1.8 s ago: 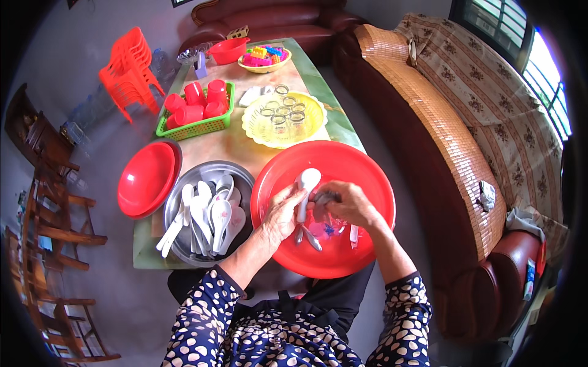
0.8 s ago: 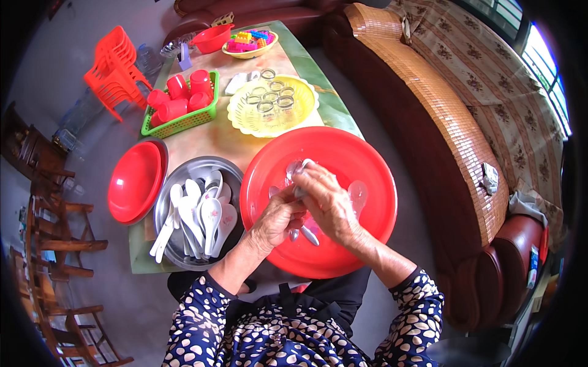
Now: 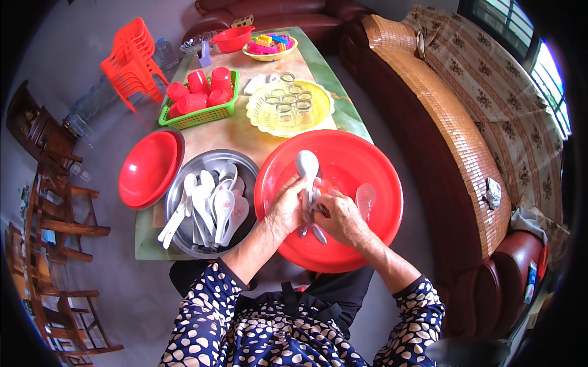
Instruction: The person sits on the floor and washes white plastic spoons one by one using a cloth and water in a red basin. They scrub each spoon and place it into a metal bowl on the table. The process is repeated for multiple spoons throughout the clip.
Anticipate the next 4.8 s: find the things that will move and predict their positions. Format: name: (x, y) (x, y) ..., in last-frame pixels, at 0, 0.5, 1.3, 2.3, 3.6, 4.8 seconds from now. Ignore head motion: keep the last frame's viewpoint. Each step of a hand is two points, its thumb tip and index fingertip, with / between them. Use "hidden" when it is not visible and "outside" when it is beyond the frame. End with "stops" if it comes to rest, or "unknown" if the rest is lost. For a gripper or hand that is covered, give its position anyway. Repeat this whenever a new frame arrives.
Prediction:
grey dishcloth: (321, 208) (330, 194) (312, 201) (307, 198) (337, 232) (337, 232)
white plastic spoon: (309, 178) (306, 180) (310, 181) (308, 179) (358, 162) (191, 197)
left hand: (303, 176)/(313, 172) (298, 172)/(311, 182) (295, 170)/(321, 177) (291, 166)/(313, 176) (324, 193)/(314, 181) (191, 215)/(188, 224)
right hand: (321, 211)/(322, 202) (334, 189)/(333, 179) (313, 204)/(311, 193) (303, 203)/(304, 190) (372, 155)/(367, 158) (338, 199)/(337, 198)

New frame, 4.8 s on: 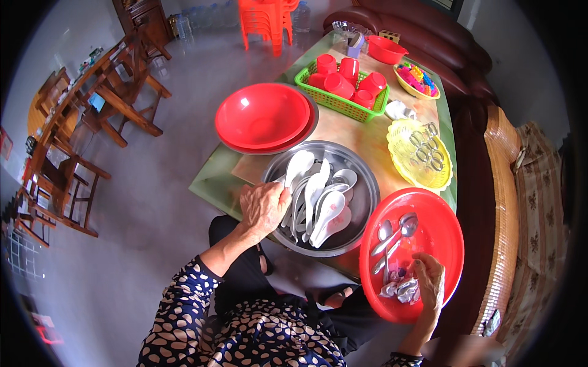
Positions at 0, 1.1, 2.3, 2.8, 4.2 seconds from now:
grey dishcloth: (402, 289) (436, 269) (425, 257) (401, 260) (425, 233)
white plastic spoon: hidden hidden (397, 250) hidden (408, 237)
left hand: (288, 191)/(279, 197) (396, 274)/(391, 264) (388, 248)/(383, 243) (384, 251)/(384, 241) (411, 236)/(403, 245)
right hand: (417, 261)/(414, 258) (429, 269)/(431, 263) (418, 251)/(424, 243) (398, 252)/(393, 253) (421, 232)/(427, 225)

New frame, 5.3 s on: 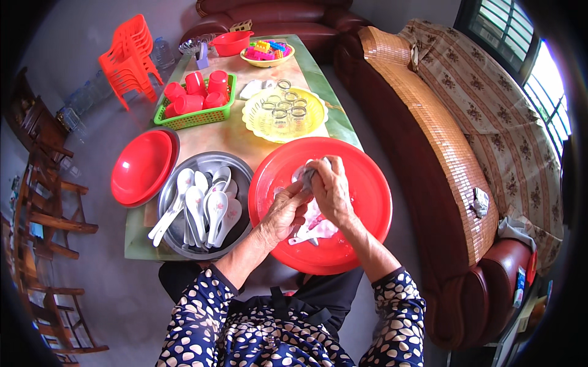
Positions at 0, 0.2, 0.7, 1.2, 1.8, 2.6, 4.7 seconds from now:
grey dishcloth: (308, 176) (316, 171) (318, 178) (326, 186) (302, 212) (301, 185) (341, 211)
white plastic spoon: (304, 186) (310, 185) (312, 190) (300, 184) (305, 179) (301, 179) (339, 183)
left hand: (309, 189)/(311, 186) (313, 193)/(315, 191) (314, 198)/(317, 197) (299, 183)/(307, 182) (294, 180)/(309, 181) (291, 177)/(312, 178) (323, 203)/(317, 204)
right hand: (317, 176)/(311, 165) (323, 162)/(318, 156) (329, 167)/(323, 159) (328, 183)/(327, 178) (312, 213)/(310, 206) (307, 187)/(306, 170) (351, 171)/(344, 167)

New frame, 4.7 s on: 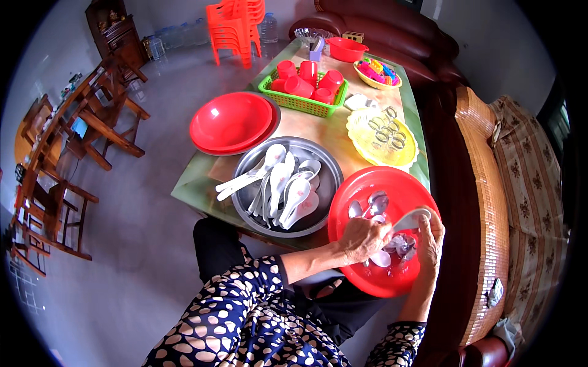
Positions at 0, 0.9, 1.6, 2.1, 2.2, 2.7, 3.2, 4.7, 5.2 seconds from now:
grey dishcloth: (402, 246) (402, 246) (406, 233) (382, 213) (384, 209) (385, 209) (395, 224) (395, 217) (375, 224)
white plastic spoon: (409, 220) (317, 186) stops
white plastic spoon: (378, 221) (378, 221) (376, 224) (376, 219) (378, 217) (379, 213) stops
left hand: (391, 231)/(385, 230) (312, 194)/(299, 196) (364, 241)/(361, 237) (379, 217)/(384, 216) (378, 222)/(382, 221) (383, 219)/(389, 218) (373, 200)/(372, 215) (374, 200)/(380, 210) (369, 198)/(381, 212)
right hand: (424, 215)/(418, 209) (410, 221)/(406, 219) (409, 228)/(406, 218) (379, 226)/(379, 207) (386, 218)/(384, 201) (393, 213)/(390, 199) (387, 232)/(393, 221) (392, 218)/(395, 217) (371, 231)/(370, 224)

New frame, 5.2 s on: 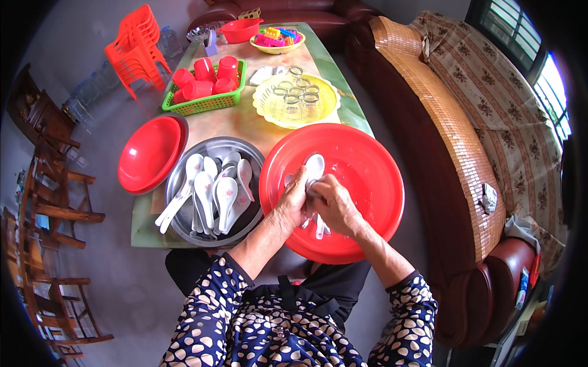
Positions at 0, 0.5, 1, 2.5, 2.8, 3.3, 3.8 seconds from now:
grey dishcloth: (313, 191) (317, 166) (329, 197) (314, 183) (314, 218) (340, 222) (340, 222)
white plastic spoon: (313, 173) (314, 177) (307, 174) (303, 167) (309, 168) (331, 171) (367, 170)
left hand: (301, 165)/(322, 173) (302, 164)/(323, 173) (305, 164)/(309, 162) (307, 161)/(321, 162) (305, 161)/(315, 157) (331, 176)/(335, 171) (320, 205)/(314, 189)
right hand: (316, 198)/(312, 191) (319, 172)/(321, 158) (335, 205)/(336, 192) (323, 170)/(312, 175) (319, 203)/(316, 209) (341, 175)/(337, 169) (389, 153)/(387, 162)

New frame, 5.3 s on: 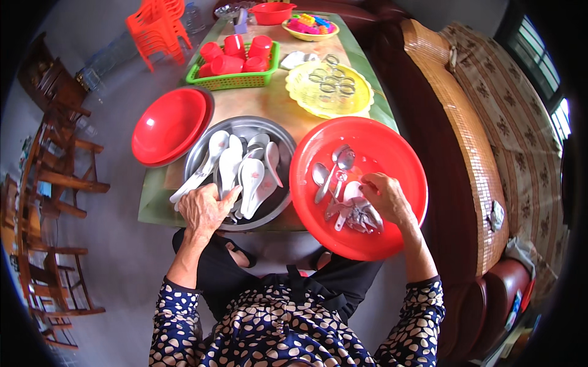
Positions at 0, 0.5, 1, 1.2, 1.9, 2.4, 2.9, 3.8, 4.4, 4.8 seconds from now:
grey dishcloth: (363, 216) (381, 180) (340, 183) (358, 175) (370, 160) (351, 175) (370, 180) (348, 165) (346, 161) (349, 208)
white plastic spoon: (349, 198) (349, 198) (330, 191) (348, 183) (347, 164) (352, 160) (349, 166) (342, 165) (342, 160) (340, 161)
left hand: (240, 190)/(212, 207) (316, 198)/(303, 198) (338, 219)/(331, 212) (344, 200)/(336, 193) (343, 179)/(345, 176) (332, 152)/(349, 177) (349, 173)/(349, 173) (334, 164)/(346, 168) (327, 152)/(347, 159) (334, 160)/(341, 161)
right hand: (364, 188)/(363, 179) (384, 186)/(383, 177) (345, 189)/(343, 182) (367, 174)/(361, 169) (363, 169)/(369, 148) (347, 184)/(346, 169) (369, 193)/(367, 181) (351, 170)/(350, 157) (347, 168)/(346, 154) (351, 209)/(347, 198)

